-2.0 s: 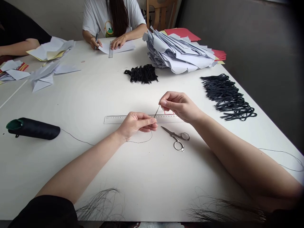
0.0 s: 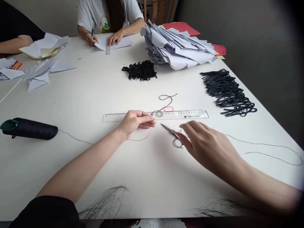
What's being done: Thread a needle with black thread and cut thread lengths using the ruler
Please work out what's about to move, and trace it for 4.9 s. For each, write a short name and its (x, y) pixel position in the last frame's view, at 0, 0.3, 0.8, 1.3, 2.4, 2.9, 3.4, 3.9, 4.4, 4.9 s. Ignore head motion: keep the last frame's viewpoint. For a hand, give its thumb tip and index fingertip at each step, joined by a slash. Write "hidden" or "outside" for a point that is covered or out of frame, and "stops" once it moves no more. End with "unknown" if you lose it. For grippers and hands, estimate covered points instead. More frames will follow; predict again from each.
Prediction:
small metal scissors: (174, 134) (175, 134) (172, 130) (168, 131) (170, 157) (170, 169) (168, 170) stops
thick black thread length: (165, 104) (164, 105) (163, 106) (162, 106) (163, 105) (164, 102) (162, 105) (153, 98) (150, 108) (152, 109)
thin black spool thread: (139, 140) (139, 140) (139, 140) (140, 140) (121, 142) stops
left hand: (157, 116)/(154, 120) (157, 117)/(154, 121) (156, 120)/(154, 123) (157, 121)/(154, 125) (157, 122)/(154, 126) (151, 114)/(147, 119) (137, 102)/(137, 110) (107, 90)/(107, 97) (104, 106)/(105, 111) (109, 109)/(109, 114)
right hand: (180, 132)/(182, 133) (185, 144)/(180, 134) (174, 140)/(188, 135) (168, 139)/(183, 132) (180, 160)/(174, 159) (182, 171)/(168, 167) (182, 101)/(179, 101) (192, 94)/(189, 97) (199, 103)/(194, 108) (200, 110)/(197, 105)

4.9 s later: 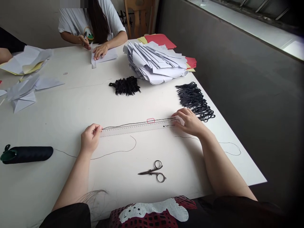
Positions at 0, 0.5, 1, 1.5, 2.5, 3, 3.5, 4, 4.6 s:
thick black thread length: (138, 124) (137, 125) (136, 123) (136, 126) (148, 125) (140, 127) (145, 127) (105, 130) (101, 127)
left hand: (100, 127)/(101, 131) (99, 127)/(101, 130) (93, 130)/(95, 134) (89, 136)/(88, 140) (89, 134)/(86, 139) (89, 134)/(87, 139) (101, 137)/(90, 121) (99, 138)/(100, 126) (92, 133)/(94, 130)
right hand: (174, 122)/(172, 117) (169, 127)/(173, 121) (169, 128)/(174, 121) (169, 128)/(174, 122) (116, 136)/(108, 128) (102, 141)/(97, 132) (107, 140)/(103, 131) (112, 140)/(106, 131) (109, 137)/(106, 126)

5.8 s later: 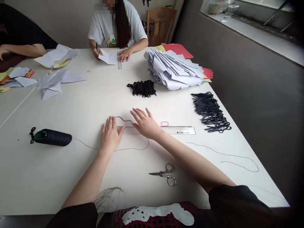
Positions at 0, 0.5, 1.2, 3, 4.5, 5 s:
black thread spool: (53, 137) (53, 137) (53, 137) (53, 137) (95, 127) (118, 130)
clear plastic ruler: (161, 130) (152, 132) (150, 131) (156, 133) stops
thick black thread length: (127, 120) (147, 124) (143, 107) (146, 107) stops
thin black spool thread: (124, 149) (124, 149) (124, 149) (124, 149) (145, 135) (137, 135)
left hand: (124, 126)/(114, 117) (119, 125)/(108, 117) (117, 115)/(108, 108) unknown
right hand: (133, 123)/(131, 112) (173, 148)/(170, 132) (172, 113)/(177, 106) (186, 145)/(182, 143) (177, 127)/(171, 119) (139, 137)/(139, 145)

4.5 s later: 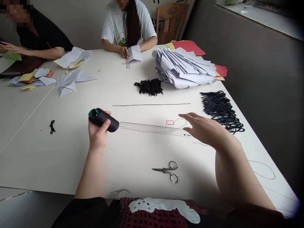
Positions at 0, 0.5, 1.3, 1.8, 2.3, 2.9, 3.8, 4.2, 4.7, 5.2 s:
black thread spool: (104, 120) (124, 124) (101, 121) (127, 140) (112, 123) (106, 119) (105, 125) (91, 127) (64, 130) (120, 140)
thin black spool thread: (150, 132) (142, 131) (146, 144) (159, 125) (137, 131) (142, 161) (155, 151) (159, 145) (159, 145) (162, 140)
left hand: (108, 119)/(101, 111) (122, 125)/(120, 116) (84, 115)/(101, 114) (117, 141)/(133, 119) (99, 116)/(114, 114) (95, 115)/(107, 113) (97, 114)/(104, 116) (76, 121)/(87, 118) (47, 130)/(62, 125) (108, 134)/(126, 127)
right hand: (182, 125)/(177, 117) (144, 132)/(143, 141) (170, 140)/(156, 133) (144, 131)/(135, 123) (151, 133)/(146, 140) (156, 141)/(147, 134) (155, 136)/(150, 143) (198, 136)/(183, 138) (165, 133)/(157, 134) (137, 156)/(129, 136)

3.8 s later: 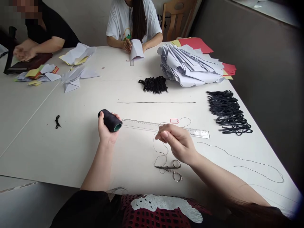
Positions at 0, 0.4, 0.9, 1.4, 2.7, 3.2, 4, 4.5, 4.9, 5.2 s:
black thread spool: (110, 121) (96, 123) (70, 125) (127, 134) (44, 127) (70, 118) (72, 119) stops
thin black spool thread: (159, 149) (163, 143) (163, 143) (166, 138) (133, 160) (149, 150) (155, 149) (160, 149) (150, 148) (152, 148)
thin black thread length: (264, 164) (264, 164) (264, 164) (264, 164) (264, 164) (264, 164) (264, 164) (264, 164) (264, 164) (276, 166)
left hand: (102, 110)/(108, 113) (81, 116)/(92, 115) (53, 125)/(67, 121) (113, 129)/(131, 124) (51, 118)/(37, 117) (80, 117)/(64, 116) (84, 115)/(72, 108) (194, 118)/(190, 121) (79, 77)/(96, 82) (111, 76)/(111, 84)
right hand: (161, 133)/(155, 140) (208, 133)/(191, 135) (172, 130)/(163, 131) (141, 153)/(133, 133) (150, 158)/(143, 160) (184, 116)/(182, 116) (190, 110)/(187, 111) (202, 121)/(200, 123) (212, 139)/(209, 145) (207, 140)/(202, 145)

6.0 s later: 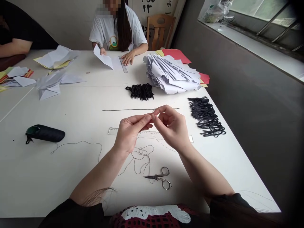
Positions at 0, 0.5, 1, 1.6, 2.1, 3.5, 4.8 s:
thin black thread length: (169, 148) (164, 135) (160, 141) (162, 142) (161, 142) (163, 142) (172, 119)
left hand: (152, 116)/(152, 116) (156, 121)/(157, 127) (156, 129)/(158, 131) (156, 128)/(158, 131) (156, 128)/(158, 131) (155, 123)/(155, 128) (166, 136)/(165, 142)
right hand: (148, 119)/(154, 118) (157, 125)/(152, 120) (158, 125)/(155, 125) (159, 123)/(158, 128) (159, 123)/(159, 128) (163, 114)/(158, 114) (195, 93)/(199, 97)

